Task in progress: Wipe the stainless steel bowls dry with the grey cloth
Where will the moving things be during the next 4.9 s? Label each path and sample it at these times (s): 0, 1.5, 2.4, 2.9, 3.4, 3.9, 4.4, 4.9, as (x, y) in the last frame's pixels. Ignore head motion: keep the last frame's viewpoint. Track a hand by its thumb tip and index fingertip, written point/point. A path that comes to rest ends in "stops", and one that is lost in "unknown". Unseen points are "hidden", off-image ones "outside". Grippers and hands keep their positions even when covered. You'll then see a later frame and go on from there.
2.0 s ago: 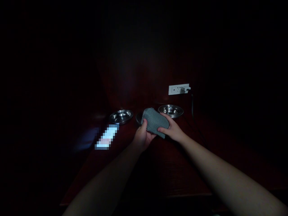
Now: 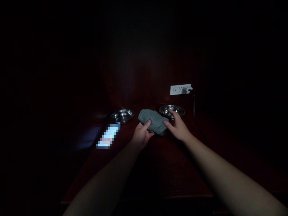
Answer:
stainless steel bowl: (152, 124) (157, 120) (159, 117) (156, 118) (154, 123) (155, 125) (154, 125) (156, 123)
grey cloth: (153, 121) (164, 123) (165, 120) (161, 120) (160, 121) (160, 122) (160, 122) (163, 123)
left hand: (152, 121)/(151, 116) (168, 137)/(167, 123) (168, 134)/(172, 122) (156, 124)/(160, 116) (147, 118)/(153, 114) (147, 119)/(153, 115) (148, 119)/(154, 116) (166, 138)/(166, 124)
right hand: (163, 123)/(166, 110) (164, 123)/(163, 114) (162, 125)/(166, 110) (159, 127)/(162, 110) (158, 128)/(160, 113) (158, 128)/(159, 115) (159, 128)/(159, 115) (161, 124)/(161, 115)

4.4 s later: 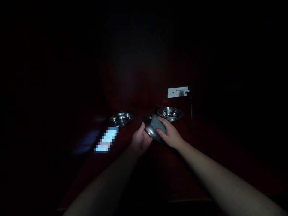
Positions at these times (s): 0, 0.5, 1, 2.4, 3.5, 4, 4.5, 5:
left hand: (146, 122)/(152, 119) (164, 141)/(164, 127) (169, 143)/(167, 131) (164, 137)/(165, 133) (163, 136)/(164, 132) (164, 137)/(165, 131) (164, 137)/(164, 132) (163, 137)/(165, 134)
right hand: (157, 131)/(157, 118) (159, 127)/(159, 117) (163, 124)/(159, 118) stops

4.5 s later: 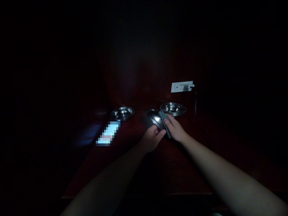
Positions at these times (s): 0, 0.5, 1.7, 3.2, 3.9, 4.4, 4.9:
left hand: (166, 131)/(167, 126) (166, 131)/(167, 129) (169, 136)/(170, 128) (172, 141)/(170, 122) (167, 133)/(166, 121) (156, 126)/(156, 115) (155, 124)/(155, 114)
right hand: (164, 119)/(161, 115) (164, 120)/(161, 115) (166, 122)/(163, 113) (167, 121)/(164, 110) stops

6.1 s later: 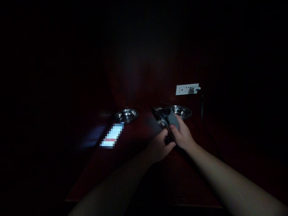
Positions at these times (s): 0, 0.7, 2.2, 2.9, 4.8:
left hand: (176, 145)/(177, 130) (174, 143)/(175, 129) (173, 141)/(176, 137) (176, 141)/(176, 132) (173, 145)/(176, 133)
right hand: (170, 125)/(170, 113) (169, 126)/(168, 113) (176, 122)/(170, 115) (176, 121)/(169, 117) (181, 123)/(170, 116)

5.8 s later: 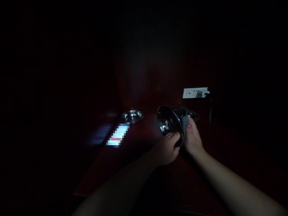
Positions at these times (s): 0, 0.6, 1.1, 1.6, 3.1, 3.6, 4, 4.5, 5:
left hand: (180, 148)/(185, 143) (181, 148)/(184, 137) (182, 148)/(182, 145) (184, 146)/(185, 136) (180, 150)/(183, 131) (176, 148)/(181, 130) (175, 147)/(183, 134) (177, 147)/(184, 133) (177, 146)/(181, 143)
right hand: (188, 125)/(183, 115) (187, 127)/(178, 117) (188, 125)/(180, 116) (183, 130)/(180, 115) (185, 128)/(177, 118) (183, 128)/(178, 118) (185, 127)/(179, 117) (185, 127)/(178, 117) (186, 125)/(179, 118)

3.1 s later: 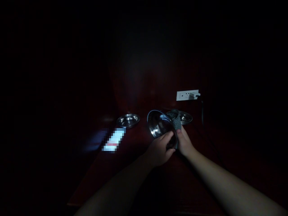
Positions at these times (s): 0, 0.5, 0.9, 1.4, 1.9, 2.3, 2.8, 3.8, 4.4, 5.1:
left hand: (175, 151)/(177, 132) (171, 150)/(174, 132) (170, 148)/(176, 135) (172, 149)/(177, 134) (172, 147)/(175, 144) (175, 151)/(178, 145) (177, 149)/(179, 139) (174, 151)/(175, 139) (174, 150)/(176, 136) (174, 151)/(176, 136)

